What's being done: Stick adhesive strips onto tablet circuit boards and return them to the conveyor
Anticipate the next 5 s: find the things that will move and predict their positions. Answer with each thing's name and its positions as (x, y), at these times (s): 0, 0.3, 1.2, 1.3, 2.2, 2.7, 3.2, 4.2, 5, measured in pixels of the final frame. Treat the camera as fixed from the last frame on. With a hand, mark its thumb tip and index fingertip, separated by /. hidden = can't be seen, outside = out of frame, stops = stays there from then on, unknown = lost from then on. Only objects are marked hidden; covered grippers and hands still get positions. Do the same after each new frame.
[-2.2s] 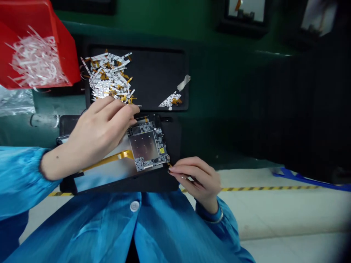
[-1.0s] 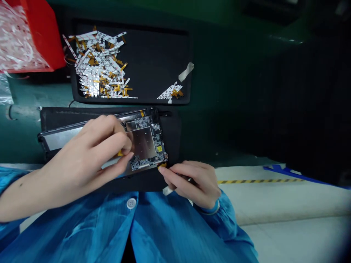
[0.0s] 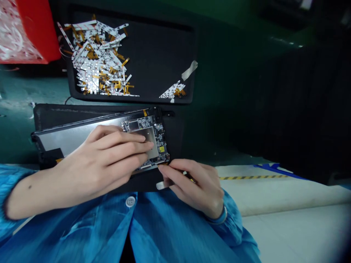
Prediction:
open tablet in black foam tray: (107, 145) (106, 146) (112, 150) (113, 153) (100, 158) (108, 151) (205, 32) hidden hidden
open tablet in black foam tray: (288, 9) (288, 9) (288, 9) (288, 9) (288, 9) outside hidden (102, 170) (108, 157)
metal tweezers: (175, 180) (171, 170) (217, 125) (236, 104) hidden hidden hidden (136, 69) (168, 66)
left hand: (137, 167)/(151, 158) (138, 169)/(151, 161) (110, 124)/(122, 110) (109, 116)/(115, 110) (101, 134)/(109, 98) (74, 134)/(68, 114) outside (106, 119)/(79, 112) (118, 44)/(111, 76)
right hand: (167, 169)/(160, 169) (165, 164)/(162, 168) (202, 127)/(208, 114) (230, 106)/(234, 96) (281, 52)/(290, 45) outside unknown

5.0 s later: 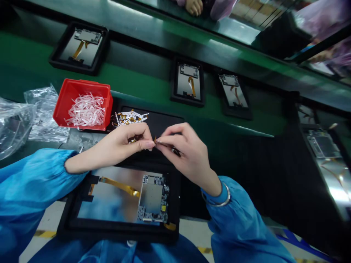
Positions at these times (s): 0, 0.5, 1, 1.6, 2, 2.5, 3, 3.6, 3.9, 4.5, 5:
metal tweezers: (174, 150) (188, 160) (178, 180) (166, 179) (170, 183) (207, 176) (190, 164) (191, 162) (192, 162) (222, 206) (187, 261)
white adhesive strip with orange tab: (155, 142) (155, 162) (158, 172) (155, 172) (156, 173) (160, 174) (164, 174) (161, 174) (161, 174) (163, 175) (164, 176)
left hand: (156, 141)/(148, 149) (131, 154)/(133, 158) (130, 156)/(137, 152) (144, 170)/(153, 168) (149, 169)/(154, 168) (161, 170)/(163, 171) (158, 174)/(163, 175) (149, 189)/(160, 182) (150, 186)/(162, 180) (148, 185)/(160, 183) (164, 209)/(166, 200)
right hand: (160, 146)/(155, 147) (165, 163)/(161, 163) (169, 173)/(162, 171) (167, 174)/(160, 171) (171, 178)/(158, 170) (198, 177)/(190, 171) (173, 169)/(186, 162) (175, 165)/(189, 163) (175, 166)/(188, 163) (215, 198)/(206, 208) (169, 235)/(170, 237)

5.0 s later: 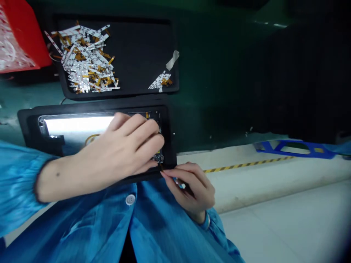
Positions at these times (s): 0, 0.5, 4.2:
metal tweezers: (184, 186) (167, 187) (108, 66)
left hand: (153, 150)/(153, 141) (145, 147)/(146, 151) (99, 105)/(104, 100)
right hand: (165, 171)/(164, 172) (155, 171)/(155, 172) (93, 68)/(94, 61)

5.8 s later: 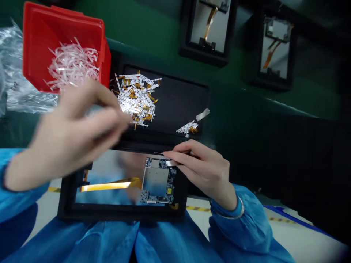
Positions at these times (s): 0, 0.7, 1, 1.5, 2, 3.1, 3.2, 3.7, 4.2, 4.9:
metal tweezers: (180, 157) (198, 148) (207, 143) (206, 139) (205, 140) (206, 140) (206, 140) (205, 140) (207, 140) (249, 171)
white adhesive strip with orange tab: (159, 153) (162, 155) (164, 155) (168, 156) (170, 156) (167, 155) (167, 155) (167, 155) (168, 155) hidden
left hand: (117, 133)/(134, 122) (156, 161)/(170, 157) (163, 160)/(170, 157) (167, 161)/(171, 154) (161, 168)/(163, 163) (150, 171)/(163, 164) (151, 172)/(164, 165) (150, 171)/(164, 165) (152, 169)/(167, 162) (149, 167)/(164, 166)
right hand: (177, 153)/(164, 155) (225, 158)/(212, 146) (193, 143)/(198, 148) (183, 147)/(205, 141) (183, 146)/(203, 140) (184, 146)/(203, 139) (184, 145)/(203, 139) (182, 147)/(202, 139) (184, 146)/(204, 142) (238, 166)/(239, 171)

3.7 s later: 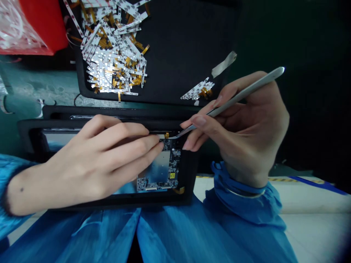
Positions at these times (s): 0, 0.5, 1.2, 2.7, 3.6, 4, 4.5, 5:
metal tweezers: (228, 104) (233, 104) (319, 153) (176, 221) (177, 226) (173, 222) (167, 212) (168, 209)
white adhesive strip with orange tab: (162, 136) (163, 136) hidden (164, 147) stops
left hand: (140, 160)/(161, 149) (142, 156)/(165, 145) (139, 154)/(161, 149) (158, 186)/(153, 179) (158, 214)/(156, 192) (149, 216)/(154, 194) (152, 216)/(158, 192) (152, 210)/(162, 196)
right hand: (186, 120)/(222, 104) (189, 119)/(225, 107) (293, 145)/(293, 153) (171, 199)/(169, 198) (173, 204)/(171, 201) (172, 200)/(170, 200) (171, 202)/(169, 194) (169, 197)/(168, 194)

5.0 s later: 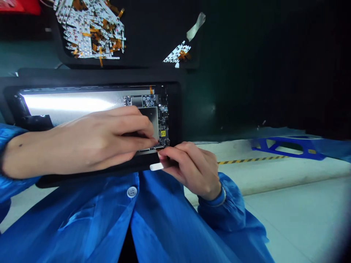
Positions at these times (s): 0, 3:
open tablet in black foam tray: (96, 131) (135, 136)
white adhesive strip with orange tab: (147, 90) (194, 23)

